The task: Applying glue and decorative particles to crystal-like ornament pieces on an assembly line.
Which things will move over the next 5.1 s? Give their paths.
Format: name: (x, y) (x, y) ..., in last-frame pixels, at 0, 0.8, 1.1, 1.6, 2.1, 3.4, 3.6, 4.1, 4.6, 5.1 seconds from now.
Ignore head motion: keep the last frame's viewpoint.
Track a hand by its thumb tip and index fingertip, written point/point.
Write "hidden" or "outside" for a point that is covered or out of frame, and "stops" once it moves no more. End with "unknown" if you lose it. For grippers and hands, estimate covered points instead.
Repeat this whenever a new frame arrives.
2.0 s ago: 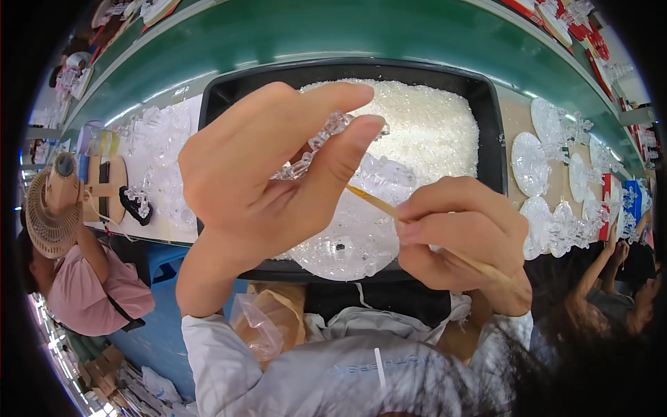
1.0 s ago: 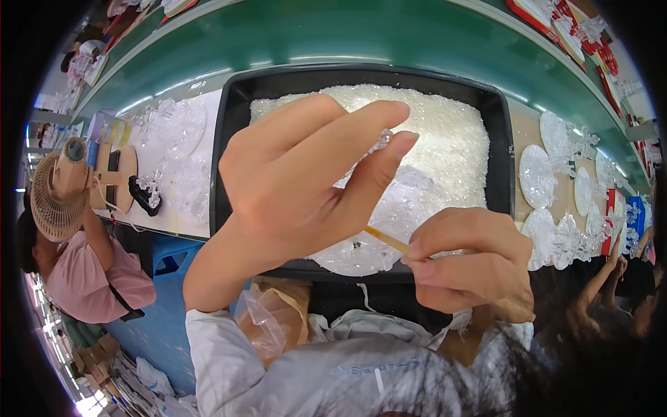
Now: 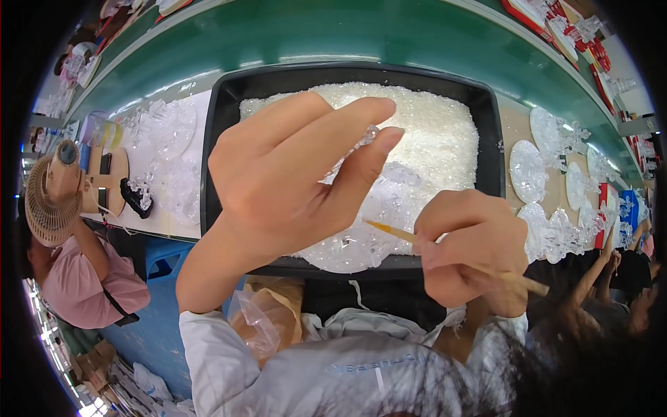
small wooden-handled brush: (454, 255) (452, 261) (458, 264) (469, 257) (469, 271) (455, 262) (451, 266) (465, 266) (493, 240) (497, 242)
clear cross ornament on round base: (360, 203) (364, 200) (370, 199) (375, 196) (385, 195) (371, 197) (375, 198) (380, 197) (377, 205) (384, 204)
left hand: (371, 131)/(379, 103) (355, 134)/(363, 100) (340, 144)/(351, 110) (339, 152)/(349, 114) (346, 157)/(340, 116) (353, 152)/(357, 110) (344, 157)/(342, 114) (338, 159)/(336, 120) (327, 178)/(326, 140) (325, 185)/(318, 139)
right hand: (418, 255)/(423, 254) (426, 258)/(434, 257) (421, 261)/(430, 256) (437, 252)/(448, 252) (429, 265)/(450, 257) (431, 253)/(439, 254) (426, 259)/(439, 260) (434, 256)/(443, 255) (464, 242)/(463, 243) (469, 246)/(470, 248)

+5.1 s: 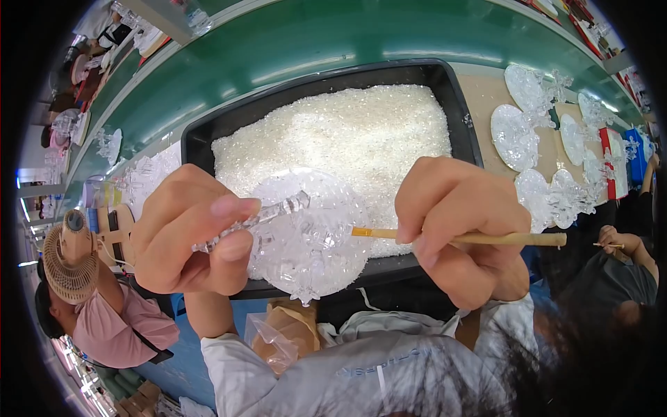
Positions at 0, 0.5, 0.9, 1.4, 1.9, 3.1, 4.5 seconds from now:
small wooden-handled brush: (456, 237) (469, 241) (401, 279) (396, 279) (401, 286) (409, 291) (338, 307)
clear cross ornament on round base: (302, 229) (295, 227) (281, 208) (287, 209) (292, 211) (300, 214) (263, 202)
left hand: (244, 226)/(225, 192) (212, 227)/(199, 190) (235, 180)/(221, 153) (241, 219)/(230, 184) (236, 202)/(223, 169) (225, 205)/(213, 176) (229, 131)/(223, 110)
right hand: (427, 245)/(418, 251) (439, 256)/(445, 258) (384, 286)/(400, 282) (370, 285)/(386, 279) (373, 306)/(396, 290) (381, 321)/(407, 293) (314, 314)/(312, 309)

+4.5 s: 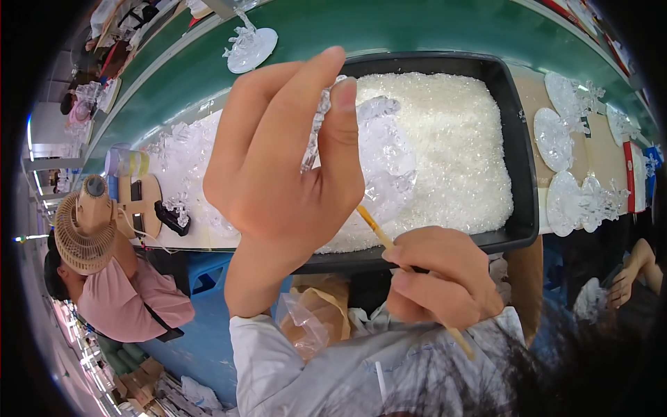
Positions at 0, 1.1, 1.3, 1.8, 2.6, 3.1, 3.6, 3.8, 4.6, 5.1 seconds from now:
small wooden-handled brush: (414, 279) (406, 274) (398, 274) (388, 272) (521, 250) (538, 177) (524, 234) (499, 245) (500, 250) (499, 264)
clear cross ornament on round base: (365, 156) (361, 149) (354, 149) (351, 153) (364, 161) (367, 197) (349, 246) (360, 243) (359, 245) (338, 256)
left hand: (337, 78)/(335, 55) (322, 63)/(305, 34) (309, 65)/(294, 34) (317, 65)/(299, 25) (328, 90)/(334, 63) (360, 215)/(349, 191) (196, 346)/(242, 331) (143, 251)/(164, 265) (304, 202)/(302, 210) (332, 387)/(338, 302)
right hand: (379, 290)/(394, 279) (376, 285)/(394, 282) (372, 278)/(380, 269) (362, 266)/(361, 262) (520, 266)/(533, 262) (529, 180)/(535, 174) (494, 250)/(509, 238) (470, 270)/(487, 243) (474, 256)/(489, 241) (459, 293)/(472, 260)

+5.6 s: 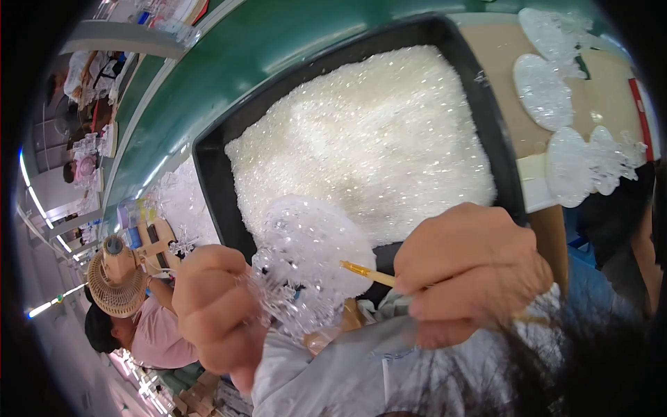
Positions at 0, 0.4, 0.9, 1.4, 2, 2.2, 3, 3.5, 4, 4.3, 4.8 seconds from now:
small wooden-handled brush: (443, 296) (483, 225) (471, 231) (477, 218) (406, 117) (371, 131) (395, 165) (401, 191) (424, 194) (410, 194) (398, 208)
clear cross ornament on round base: (307, 266) (215, 20) outside stops
clear cross ornament on round base: outside outside outside outside (285, 163) (290, 164) (300, 171) (311, 170) (316, 165) (328, 150) (316, 154)
left hand: (253, 392)/(255, 323) outside/(160, 5) unknown
right hand: (395, 322)/(402, 298) (464, 222)/(466, 221) (460, 228)/(463, 217) (473, 218)/(476, 212) (400, 157)/(402, 151) (356, 157)/(362, 156) (398, 199)/(393, 197) (386, 217)/(347, 220) (410, 221)/(382, 219) (409, 223)/(396, 221) (394, 219)/(354, 225)

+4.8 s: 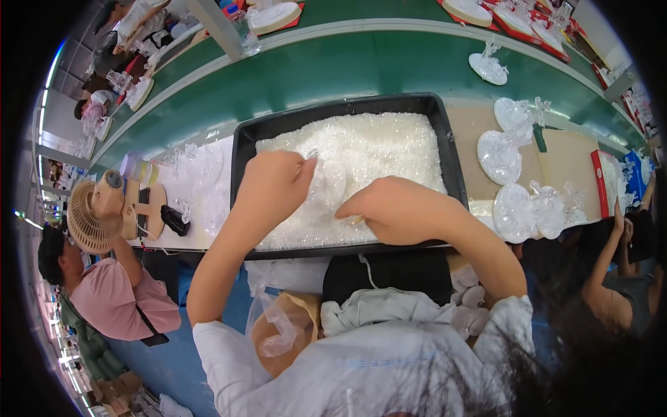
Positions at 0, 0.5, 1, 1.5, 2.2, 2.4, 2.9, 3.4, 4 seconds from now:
small wooden-handled brush: (380, 213) (390, 166) hidden hidden hidden hidden (420, 160) hidden hidden
clear cross ornament on round base: (322, 174) (327, 161) (336, 143) (325, 143) (322, 158) (319, 155) (323, 151) (321, 171) (315, 172)
left hand: (313, 161)/(295, 175) (308, 183)/(303, 184) (323, 199)/(321, 186) (312, 200)/(307, 186) (275, 169)/(295, 170) (274, 164)/(294, 168) (270, 164)/(290, 168) (267, 174)/(287, 182) (252, 174)/(260, 191)
right hand: (376, 220)/(344, 221) (393, 173)/(368, 162) (384, 156)/(352, 113) (378, 164)/(344, 104) (388, 185)/(348, 124) (399, 167)/(373, 97) (402, 160)/(393, 79) (370, 176)/(330, 129) (374, 181)/(328, 127)

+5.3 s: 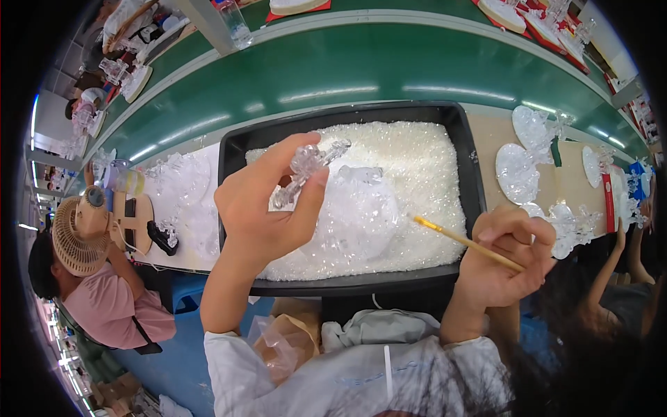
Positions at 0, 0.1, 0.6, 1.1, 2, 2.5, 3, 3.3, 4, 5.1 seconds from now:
small wooden-handled brush: (471, 244) (461, 239) (410, 261) (419, 264) (416, 271) (421, 272) (422, 276) (428, 281) stops
clear cross ornament on round base: (344, 203) (338, 212) (342, 227) (347, 228) (349, 231) (351, 229) (351, 228) stops
left hand: (319, 169)/(310, 139) (318, 178)/(312, 147) (320, 185)/(318, 147) (326, 197)/(333, 167) (320, 206)/(317, 170) (320, 205)/(312, 167) (316, 216)/(313, 184) (313, 222)/(311, 197) (306, 221)/(297, 194) (314, 217)/(310, 192)
right hand: (553, 272)/(529, 217) (555, 266)/(522, 224) (400, 266)/(402, 258) (417, 268)/(424, 262) (398, 271)/(408, 262) (407, 269)/(410, 263) (402, 279)/(412, 269) (406, 286)/(416, 273) (413, 276)/(421, 268) (408, 288)/(414, 278)

